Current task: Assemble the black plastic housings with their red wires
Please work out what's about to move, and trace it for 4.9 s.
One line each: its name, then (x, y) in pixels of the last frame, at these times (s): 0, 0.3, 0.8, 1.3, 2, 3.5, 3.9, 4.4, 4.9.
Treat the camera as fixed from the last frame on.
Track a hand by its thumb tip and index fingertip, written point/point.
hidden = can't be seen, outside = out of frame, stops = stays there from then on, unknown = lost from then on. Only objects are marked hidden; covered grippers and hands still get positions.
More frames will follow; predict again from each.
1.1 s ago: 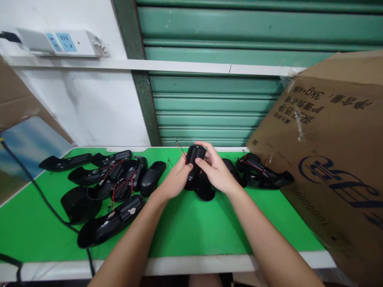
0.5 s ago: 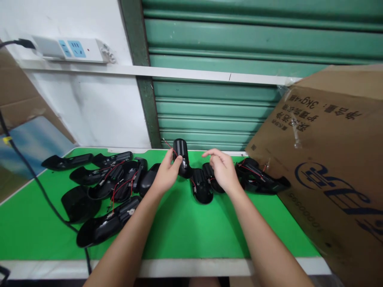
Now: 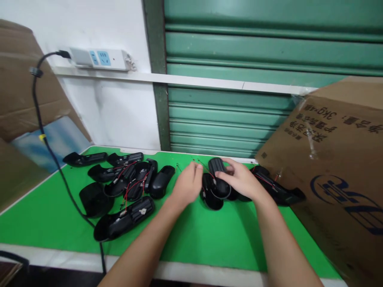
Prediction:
black plastic housing with red wire: (219, 177) (219, 183) (203, 176) (214, 169) stops
black plastic housing with red wire: (162, 181) (162, 181) hidden hidden (172, 165) (208, 166) (200, 174) (205, 184) (204, 209)
left hand: (201, 165)/(203, 171) (212, 175)/(211, 181) (174, 157)/(175, 154) (176, 174)/(175, 165) (179, 160)/(178, 152) (209, 161)/(207, 158) (188, 153)/(198, 162) (203, 180)/(213, 173) (217, 201)/(223, 202)
right hand: (216, 172)/(215, 161) (223, 174)/(222, 172) (216, 165)/(209, 173) (211, 165)/(211, 179) (211, 164)/(208, 175) (216, 163)/(212, 154) (212, 179)/(207, 167) (230, 170)/(219, 166) (227, 179)/(222, 169)

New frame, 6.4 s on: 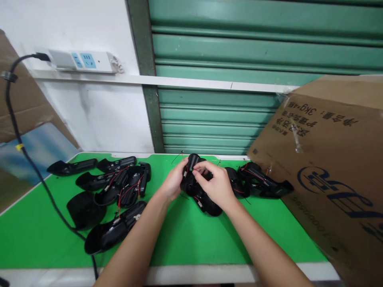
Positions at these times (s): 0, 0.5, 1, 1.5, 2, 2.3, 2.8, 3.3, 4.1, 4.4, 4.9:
left hand: (191, 159)/(197, 160) (191, 160)/(197, 160) (193, 161)/(200, 159) (193, 162)/(200, 160) (194, 162)/(202, 160) (192, 162)/(200, 160) (193, 162)/(201, 162) (192, 163)/(198, 157) (192, 163)/(197, 153) (192, 164)/(197, 153) (194, 168)/(200, 154)
right hand: (195, 170)/(193, 170) (197, 172)/(189, 160) (198, 172)/(197, 156) (197, 175)/(194, 159) (198, 174)/(195, 156) (198, 174)/(195, 159) (199, 173)/(194, 163) (199, 172)/(192, 167) (200, 171)/(194, 166) (201, 171)/(194, 172) (201, 173)/(194, 171)

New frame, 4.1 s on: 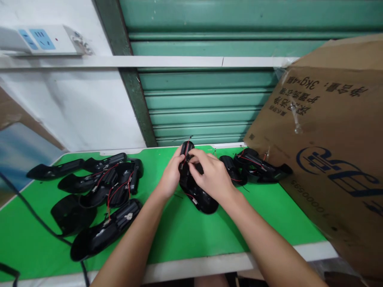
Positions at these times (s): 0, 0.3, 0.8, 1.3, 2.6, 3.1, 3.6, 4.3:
black plastic housing with red wire: (187, 162) (187, 162) (189, 163) (186, 162) (193, 165) (193, 166) stops
left hand: (184, 154)/(189, 143) (184, 156)/(189, 143) (186, 159)/(192, 144) (183, 155)/(190, 142) (194, 168)/(194, 141) stops
right hand: (192, 163)/(186, 157) (193, 163)/(185, 164) (193, 165)/(186, 163) (189, 162)/(186, 165) (195, 165)/(193, 139) (196, 167)/(192, 141) (193, 168)/(191, 143) (193, 169)/(192, 144)

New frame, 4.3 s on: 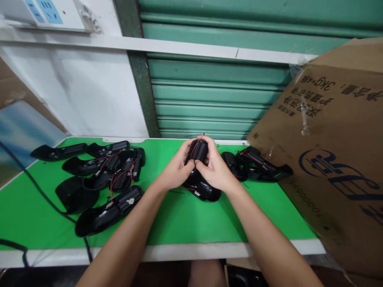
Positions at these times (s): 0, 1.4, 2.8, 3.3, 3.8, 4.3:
black plastic housing with red wire: (196, 159) (172, 150) (177, 157) (185, 161) stops
left hand: (197, 162)/(200, 140) (171, 148)/(170, 138) (180, 148)/(175, 144) (175, 146)/(168, 135) (170, 153)/(166, 145) (168, 151)/(164, 141)
right hand: (196, 161)/(196, 137) (212, 152)/(209, 137) (215, 140)/(204, 145) (206, 146)/(197, 151) stops

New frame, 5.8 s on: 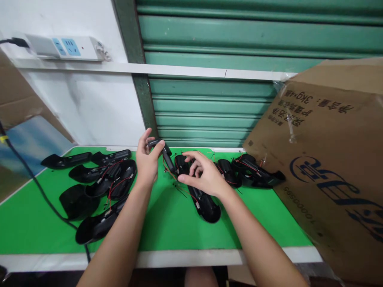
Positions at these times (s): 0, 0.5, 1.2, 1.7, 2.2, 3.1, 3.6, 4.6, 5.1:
black plastic housing with red wire: hidden (190, 157) (189, 173) (188, 191) (188, 171) (186, 168) stops
right hand: (179, 176)/(182, 157) (202, 148)/(201, 150) (204, 150)/(207, 150) (199, 160)/(192, 143) (198, 156)/(197, 156) (192, 161)/(192, 157) (191, 162)/(185, 162) (191, 166)/(189, 147) (191, 165)/(190, 154)

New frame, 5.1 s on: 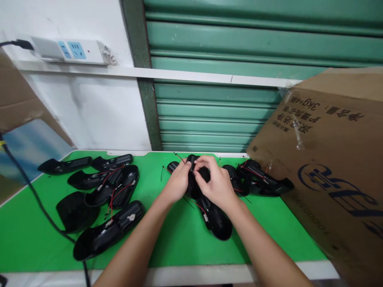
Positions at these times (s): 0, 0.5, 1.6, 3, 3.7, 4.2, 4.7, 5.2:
black plastic housing with red wire: (193, 175) (192, 176) (192, 176) (197, 171) (201, 174) stops
left hand: (190, 161)/(197, 163) (190, 160)/(197, 163) (189, 159)/(195, 166) (194, 172)/(198, 148) (200, 172)/(202, 155) (199, 172)/(202, 155) (199, 173)/(203, 155) (205, 174)/(204, 152)
right hand: (197, 172)/(196, 161) (197, 172)/(193, 165) (197, 172)/(193, 168) (203, 168)/(202, 147) (203, 175)/(199, 151) (202, 174)/(199, 150) stops

